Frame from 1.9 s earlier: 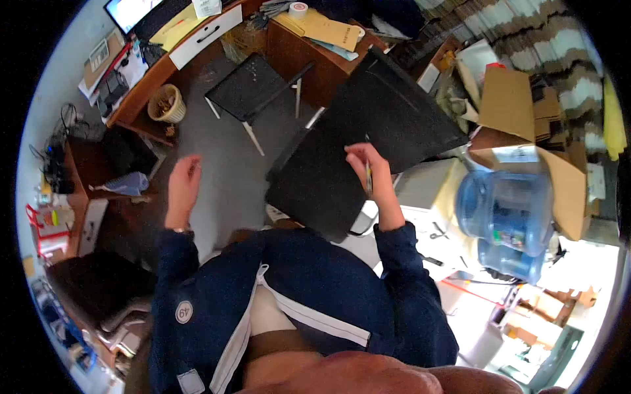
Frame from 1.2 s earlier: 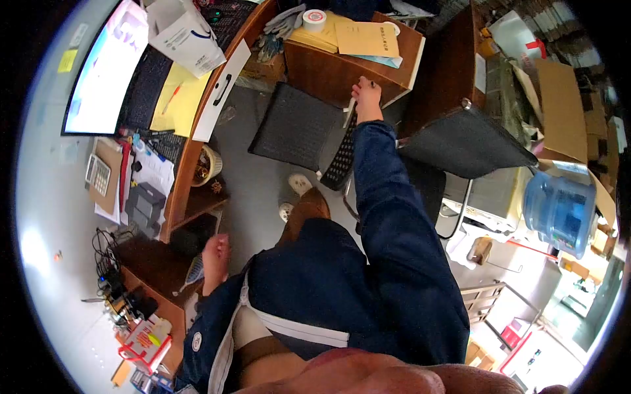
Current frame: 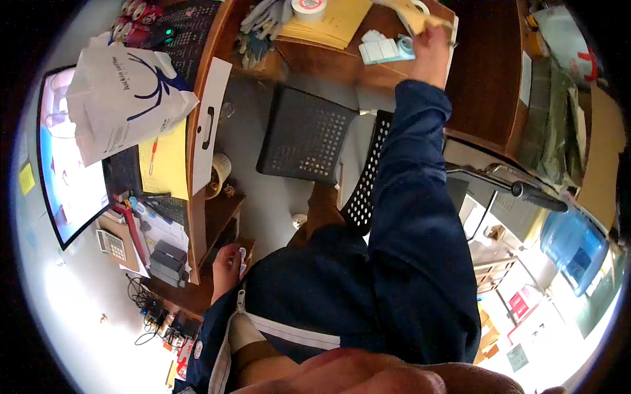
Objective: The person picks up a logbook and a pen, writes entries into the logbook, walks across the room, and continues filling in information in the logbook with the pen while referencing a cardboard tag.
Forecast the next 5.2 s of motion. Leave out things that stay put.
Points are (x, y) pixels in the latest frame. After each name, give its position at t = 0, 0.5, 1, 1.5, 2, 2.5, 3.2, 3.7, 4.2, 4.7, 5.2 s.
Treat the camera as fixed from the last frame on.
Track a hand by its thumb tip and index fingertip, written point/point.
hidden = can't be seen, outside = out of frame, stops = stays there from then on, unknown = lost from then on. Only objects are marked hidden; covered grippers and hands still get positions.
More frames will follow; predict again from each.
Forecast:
tan-covered logbook: (409, 12) (348, 102) (258, 169) (267, 194) (263, 191) (252, 192) (199, 253) (184, 347) (215, 356) (214, 344) (217, 330)
clear pen with black grip: (444, 42) (412, 128) (338, 179) (347, 38) (365, 16) (326, 63) (231, 225) (190, 347) (213, 352) (195, 337) (196, 310)
left hand: (236, 253)/(236, 246) (261, 188)/(259, 170) (230, 176)/(249, 160) (228, 184)/(248, 171) (231, 187)/(249, 178) (226, 191)/(242, 182) (180, 269)/(190, 254) (220, 364)/(217, 359) (228, 366)/(219, 368) (236, 356)/(238, 351) (238, 343)/(233, 348)
right hand: (429, 24)/(432, 19) (367, 107)/(369, 83) (298, 179)/(302, 181) (340, 40)/(343, 26) (355, 17)/(348, 9) (346, 24)/(346, 17) (205, 234)/(205, 216) (185, 347)/(181, 345) (212, 354)/(209, 352) (198, 345)/(200, 342) (200, 315)/(200, 312)

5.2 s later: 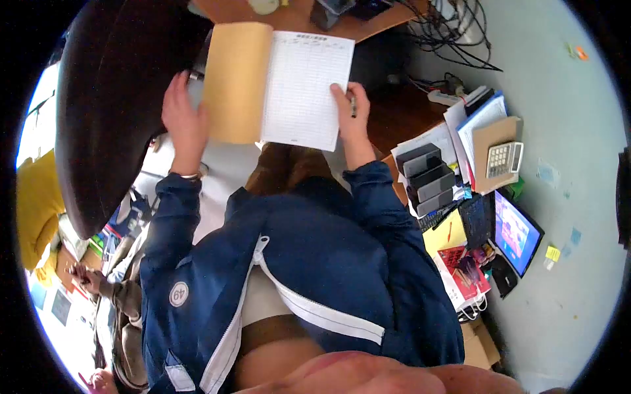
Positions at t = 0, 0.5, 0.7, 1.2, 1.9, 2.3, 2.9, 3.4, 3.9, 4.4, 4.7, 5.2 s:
tan-covered logbook: (270, 87) (254, 90) (256, 90) (258, 91) (245, 98) stops
clear pen with black grip: (353, 104) (340, 96) (340, 94) (367, 84) (303, 52) (304, 49) (312, 55) (303, 56) (291, 51) (296, 53) stops
left hand: (204, 103)/(190, 76) (289, 110)/(281, 74) (281, 96)/(272, 64) (281, 95)/(268, 61) (286, 93)/(269, 63) (288, 92)/(269, 64) (288, 90)/(271, 64) (286, 89)/(270, 64) (282, 86)/(269, 64) (282, 89)/(268, 64) (283, 89)/(268, 62) (276, 95)/(263, 68)
right hand: (334, 87)/(337, 90) (320, 79)/(330, 77) (318, 78)/(330, 74) (353, 59)/(353, 53) (286, 35)/(279, 39) (285, 27)/(276, 37) (285, 32)/(283, 35) (273, 36)/(274, 42) (263, 33)/(265, 46) (264, 39)/(271, 49) (266, 39)/(273, 48) (269, 37)/(274, 47)

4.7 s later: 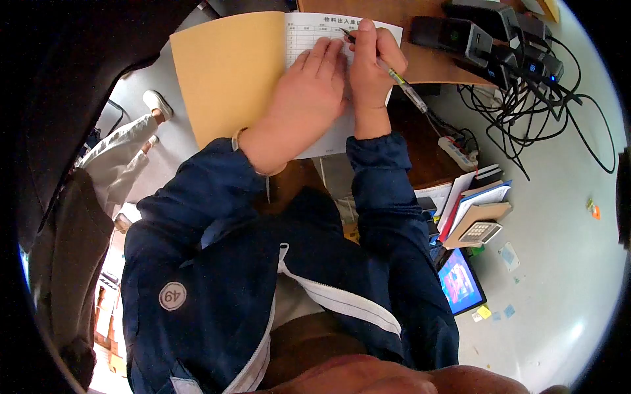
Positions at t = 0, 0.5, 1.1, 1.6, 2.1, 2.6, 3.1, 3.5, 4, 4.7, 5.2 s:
clear pen with black grip: (386, 69) (389, 69) (413, 101) (412, 98) (382, 70) (389, 69) (361, 68) (358, 71) (352, 70) (355, 70) (360, 71)
left hand: (340, 98)/(343, 55) (326, 99)/(331, 57) (328, 98)/(336, 55) (326, 96)/(334, 57) (326, 91)/(334, 54) (319, 99)/(329, 63) (310, 90)/(315, 54) (303, 87)/(311, 56) stops
right hand: (362, 24)/(357, 38) (368, 24)/(359, 37) (409, 62)/(391, 68) (406, 59)/(386, 64) (365, 27)/(350, 36) (374, 26)/(355, 34) (333, 25)/(330, 37) (322, 25)/(327, 39) (317, 26)/(323, 40) (322, 26)/(327, 41) (330, 26)/(332, 43)

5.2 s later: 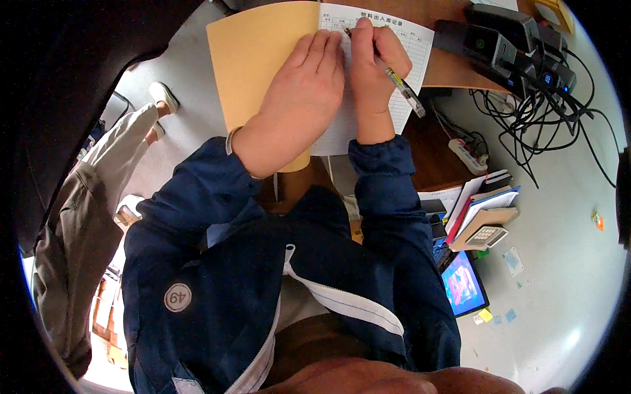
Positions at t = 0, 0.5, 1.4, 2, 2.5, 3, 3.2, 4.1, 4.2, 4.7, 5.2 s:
clear pen with black grip: (386, 71) (384, 71) (399, 71) (387, 71) (392, 69) (392, 71) (393, 71) (407, 69) (408, 70) (407, 75) (394, 73)
right hand: (358, 22)/(359, 40) (353, 23)/(355, 42) (373, 22)/(365, 44) (357, 23)/(359, 41) (361, 21)/(364, 44) (361, 23)/(363, 41) (362, 22)/(365, 43) (386, 21)/(376, 25) (397, 25)/(377, 30) (385, 28)/(381, 30) (366, 23)/(369, 46)

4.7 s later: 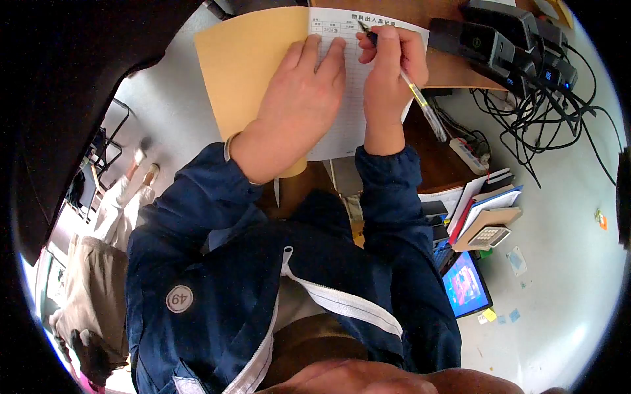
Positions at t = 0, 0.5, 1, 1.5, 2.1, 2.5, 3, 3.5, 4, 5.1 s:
clear pen with black grip: (403, 78) (390, 76) stops
right hand: (378, 29)/(374, 31) (358, 24)/(363, 48) (354, 27)/(360, 47) stops

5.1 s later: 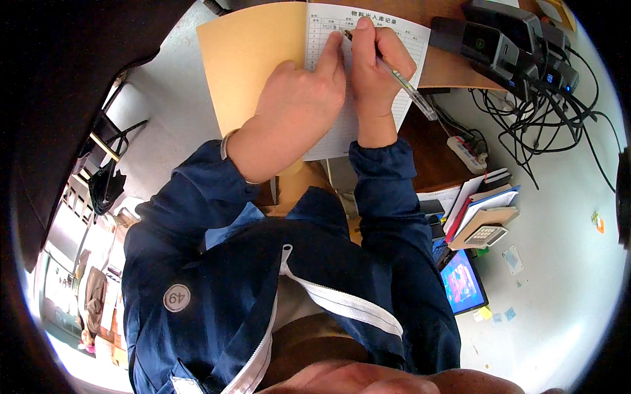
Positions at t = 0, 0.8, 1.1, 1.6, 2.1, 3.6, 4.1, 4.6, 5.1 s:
tan-covered logbook: (308, 83) (307, 83) (319, 94) (337, 106) (327, 104) (320, 83) (310, 64) (324, 71) (319, 71)
clear pen with black grip: (392, 74) (396, 74) (416, 100) (386, 71) (406, 79) stops
left hand: (322, 86)/(329, 57) (321, 86)/(329, 60) (329, 91)/(336, 58) (358, 108)/(341, 57) (341, 93)/(340, 59) (328, 94)/(331, 61) (315, 93)/(322, 59) (313, 96)/(327, 63) (324, 104)/(327, 68)
right hand: (356, 23)/(363, 48) (365, 23)/(360, 35) (384, 47)/(392, 39) (377, 87)/(415, 37) (354, 206)/(357, 194) (342, 222)/(335, 229) (322, 221)/(317, 227) (321, 220)/(319, 221) (358, 211)/(363, 195)

